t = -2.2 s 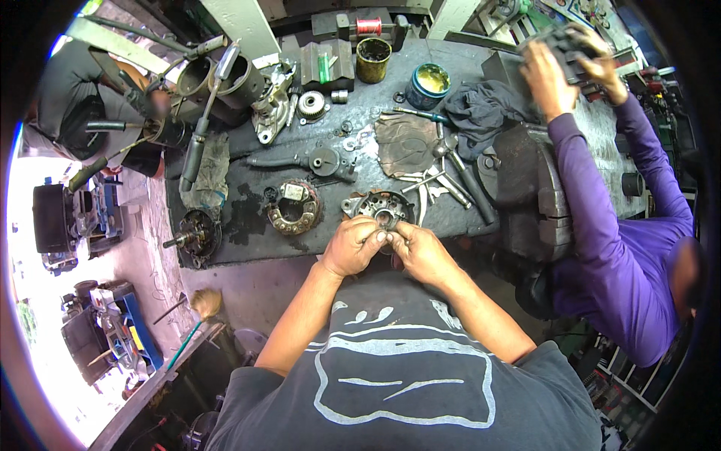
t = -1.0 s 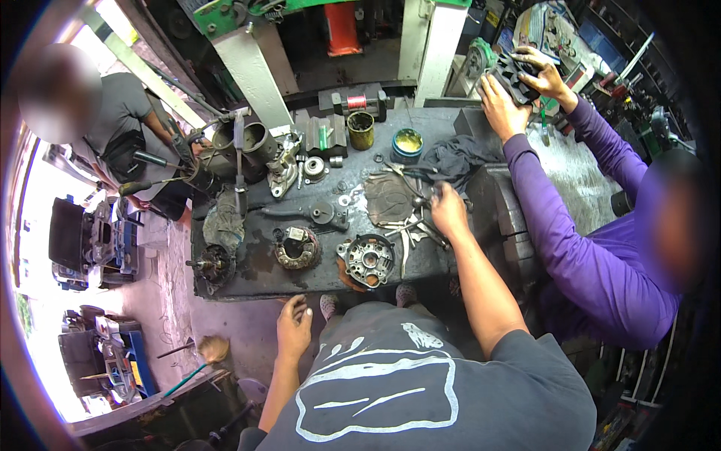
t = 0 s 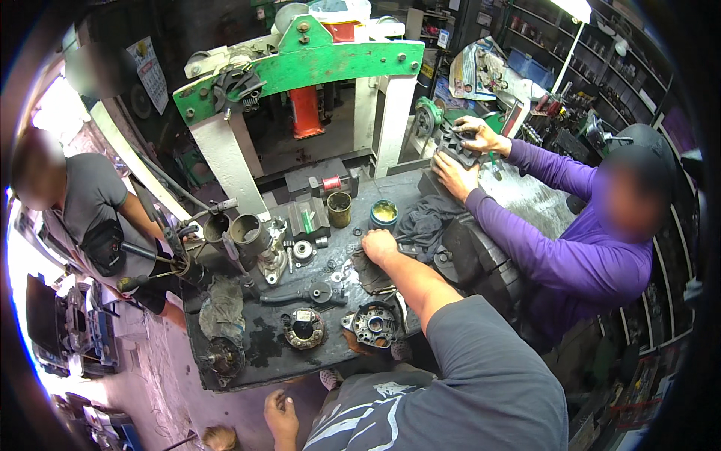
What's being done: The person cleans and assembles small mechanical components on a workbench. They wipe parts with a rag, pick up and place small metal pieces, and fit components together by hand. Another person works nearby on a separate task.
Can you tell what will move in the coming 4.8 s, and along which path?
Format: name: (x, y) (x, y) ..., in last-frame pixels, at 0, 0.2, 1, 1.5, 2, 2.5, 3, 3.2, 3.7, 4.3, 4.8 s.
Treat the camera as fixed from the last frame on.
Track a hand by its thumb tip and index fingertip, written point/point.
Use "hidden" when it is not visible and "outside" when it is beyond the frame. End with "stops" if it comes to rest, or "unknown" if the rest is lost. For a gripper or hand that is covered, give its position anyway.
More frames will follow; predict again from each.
blue-handled screwdriver: hidden hidden (389, 242) (373, 280) (346, 339) (340, 342) (357, 327) (360, 322) (358, 317) (354, 310) (344, 338)
ball-peen hammer: (424, 268) (424, 268) (424, 268) (424, 268) (424, 268) (424, 268) (435, 271) (447, 283) (411, 317) (431, 317) (456, 335)
left hand: (288, 400)/(281, 391) (262, 394)/(256, 385) (362, 366)/(355, 357) (340, 398)/(332, 393) (335, 351)/(332, 331) (351, 342)/(340, 332) (368, 330)/(359, 316) (371, 326)/(362, 313) (381, 316)/(376, 301) (369, 315)/(356, 300) (358, 336)/(343, 322)
right hand: (367, 244)/(369, 244) (375, 235)/(377, 235) (406, 240)/(407, 234) (388, 225)/(388, 219) (376, 329)/(366, 326) (426, 278)/(426, 268) (432, 278)/(437, 274) (442, 299)/(449, 297) (414, 328)/(410, 311) (432, 329)/(429, 310) (455, 347)/(452, 334)

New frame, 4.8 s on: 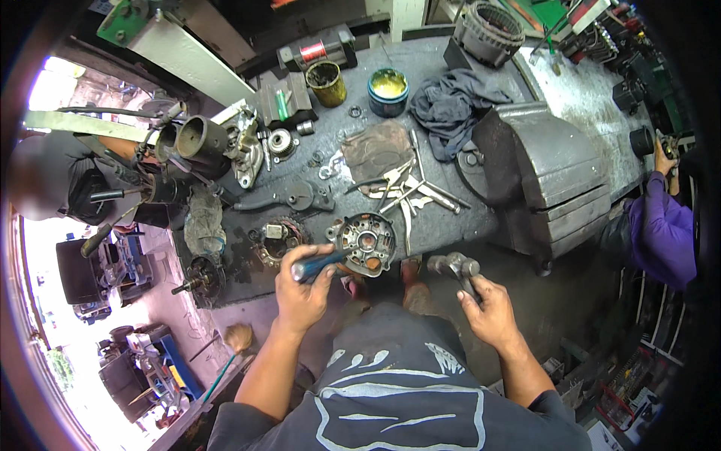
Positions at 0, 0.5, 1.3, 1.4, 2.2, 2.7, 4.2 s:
blue-handled screwdriver: (319, 264) (348, 243) (307, 290) (301, 317) (366, 228) (389, 150) (389, 150)
ball-peen hammer: (466, 284) (468, 276) (446, 183) (433, 161) (437, 169) stops
dark blue-grey rag: (451, 108) (451, 108) (451, 108) (451, 108) (451, 108) (456, 100) (345, 273)
left hand: (332, 267)/(313, 248) (359, 250)/(350, 230) (319, 295)/(300, 280) (316, 315)/(297, 304) (325, 296)/(309, 268) (273, 307)/(260, 291) (240, 263)/(255, 258)
right hand: (463, 296)/(463, 275) (456, 286)/(452, 258) (453, 193)/(449, 164) (448, 170)/(440, 147) (372, 248)/(372, 225) (444, 121)/(452, 99) (384, 231)/(372, 193)

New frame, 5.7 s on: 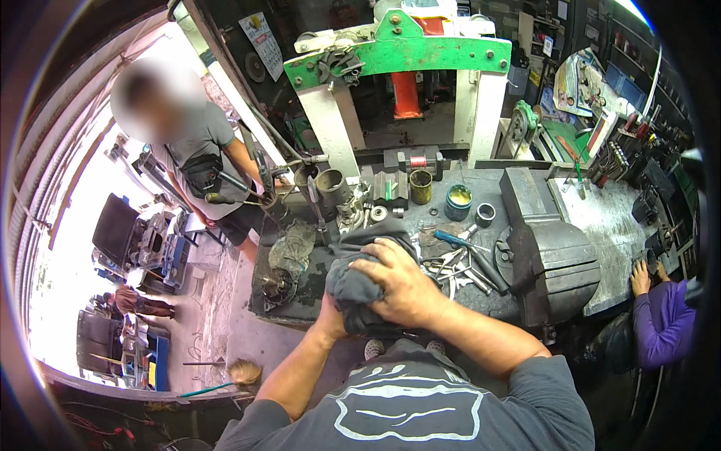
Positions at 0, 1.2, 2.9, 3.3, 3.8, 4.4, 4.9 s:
dark blue-grey rag: (363, 276) (365, 278) (358, 288) (321, 280) (335, 281) (385, 259) (341, 249)
alternator stator with copper windings: (351, 312) hidden (332, 308) (314, 306) (322, 304) (353, 281) (338, 292)
left hand: (383, 303)/(375, 275) (368, 318)/(366, 277) (324, 311)/(324, 291) (322, 307)/(323, 276) (321, 313)/(330, 280) (319, 282)/(339, 265) (311, 295)/(330, 272)
right hand: (372, 295)/(363, 261) (385, 290)/(361, 268) (365, 290)/(362, 259) (333, 291)/(327, 257) (350, 294)/(335, 268) (375, 257)/(371, 238) (359, 291)/(345, 249)

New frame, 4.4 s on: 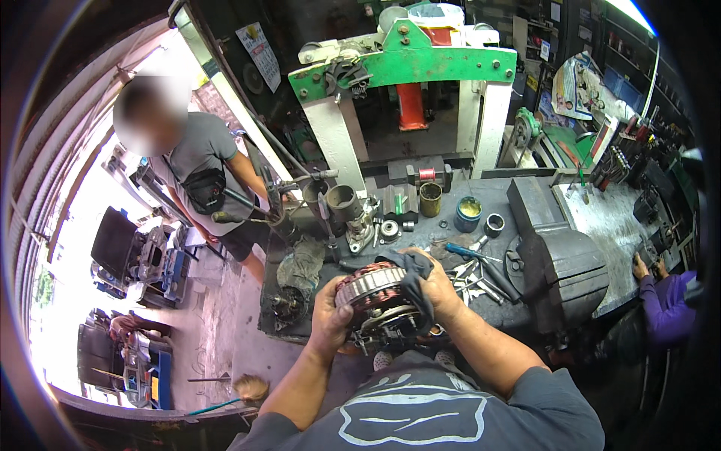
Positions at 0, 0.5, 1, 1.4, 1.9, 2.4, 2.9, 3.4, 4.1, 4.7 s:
dark blue-grey rag: (415, 282) (386, 283) (413, 298) (405, 299) (407, 296) (382, 318) (390, 311) (403, 303) (375, 302) (387, 309)
alternator stator with copper windings: (377, 302) (362, 315) (360, 308) (374, 322) (367, 321) (341, 322) (349, 322) (365, 320) (356, 326) (338, 304)
left hand: (345, 307)/(360, 286) (336, 320)/(351, 294) (309, 307)/(349, 280) (355, 320)/(367, 303) (354, 330)/(350, 309) (309, 286)/(352, 290) (306, 287)/(348, 288) (328, 290)/(358, 288) (330, 279)/(333, 272) (303, 277)/(339, 267)
right hand: (398, 277)/(391, 256) (388, 314)/(374, 274) (408, 292)/(393, 266) (394, 293)/(381, 287) (411, 296)/(391, 271) (394, 328)/(370, 307) (396, 313)/(377, 288) (380, 289)/(371, 283) (382, 316)/(371, 284) (386, 338)/(374, 311)

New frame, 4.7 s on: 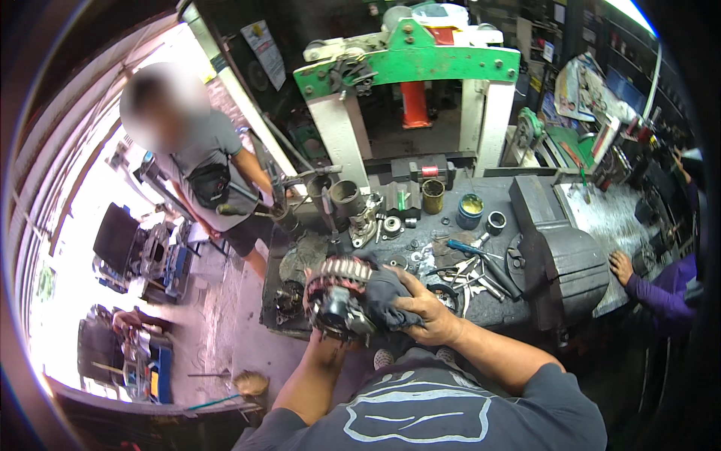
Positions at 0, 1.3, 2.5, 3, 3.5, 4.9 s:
dark blue-grey rag: (389, 300) (365, 267) (386, 308) (400, 307) (442, 289) (478, 230)
alternator stator with copper windings: (340, 297) (343, 299) (354, 305) (365, 313) (361, 324) (322, 344)
aluminium alternator end housing: (442, 299) (442, 299) (442, 299) (442, 299) (442, 299) (414, 308)
left hand: (306, 269)/(342, 259) (376, 293)/(371, 266) (374, 318)/(364, 308) (351, 323)/(358, 294) (330, 326)/(343, 314) (293, 343)/(311, 329)
right hand: (388, 329)/(376, 301) (367, 251)/(364, 231) (392, 326)/(389, 312) (406, 320)/(398, 304) (442, 286)/(435, 270) (444, 314)/(451, 294)

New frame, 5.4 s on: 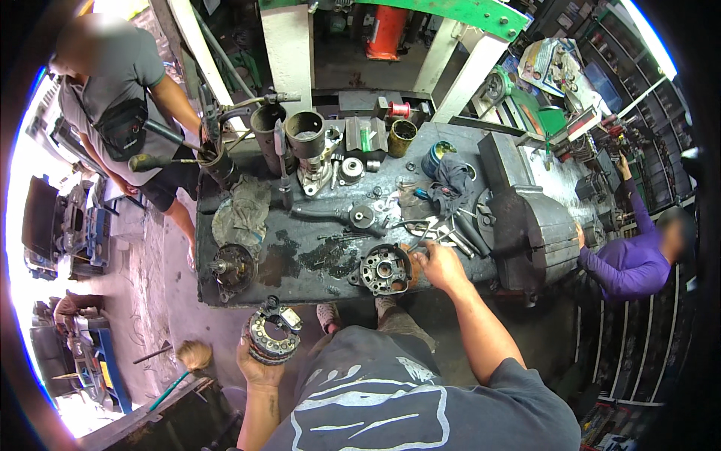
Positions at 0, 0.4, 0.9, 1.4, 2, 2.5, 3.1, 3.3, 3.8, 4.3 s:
alternator stator with copper windings: (273, 334) (284, 331) (302, 347) (299, 307) (288, 313) (282, 329) (337, 316) (344, 312) (328, 326) (321, 314)
left hand: (241, 339)/(252, 321) (251, 342)/(262, 319) (271, 365)/(277, 337) (266, 308)/(280, 289) (259, 312)/(274, 293) (256, 334)/(264, 311) (313, 326)/(312, 295) (323, 315)/(321, 289) (310, 324)/(313, 306) (312, 319)/(305, 297)
right hand: (416, 256)/(421, 244) (401, 206)/(401, 202) (367, 193)/(367, 191) (402, 276)/(397, 269) (394, 291)/(394, 286) (393, 287)/(394, 285) (381, 288)/(383, 287) (383, 285)/(384, 281) (388, 279)/(391, 277) (398, 287)/(397, 275)

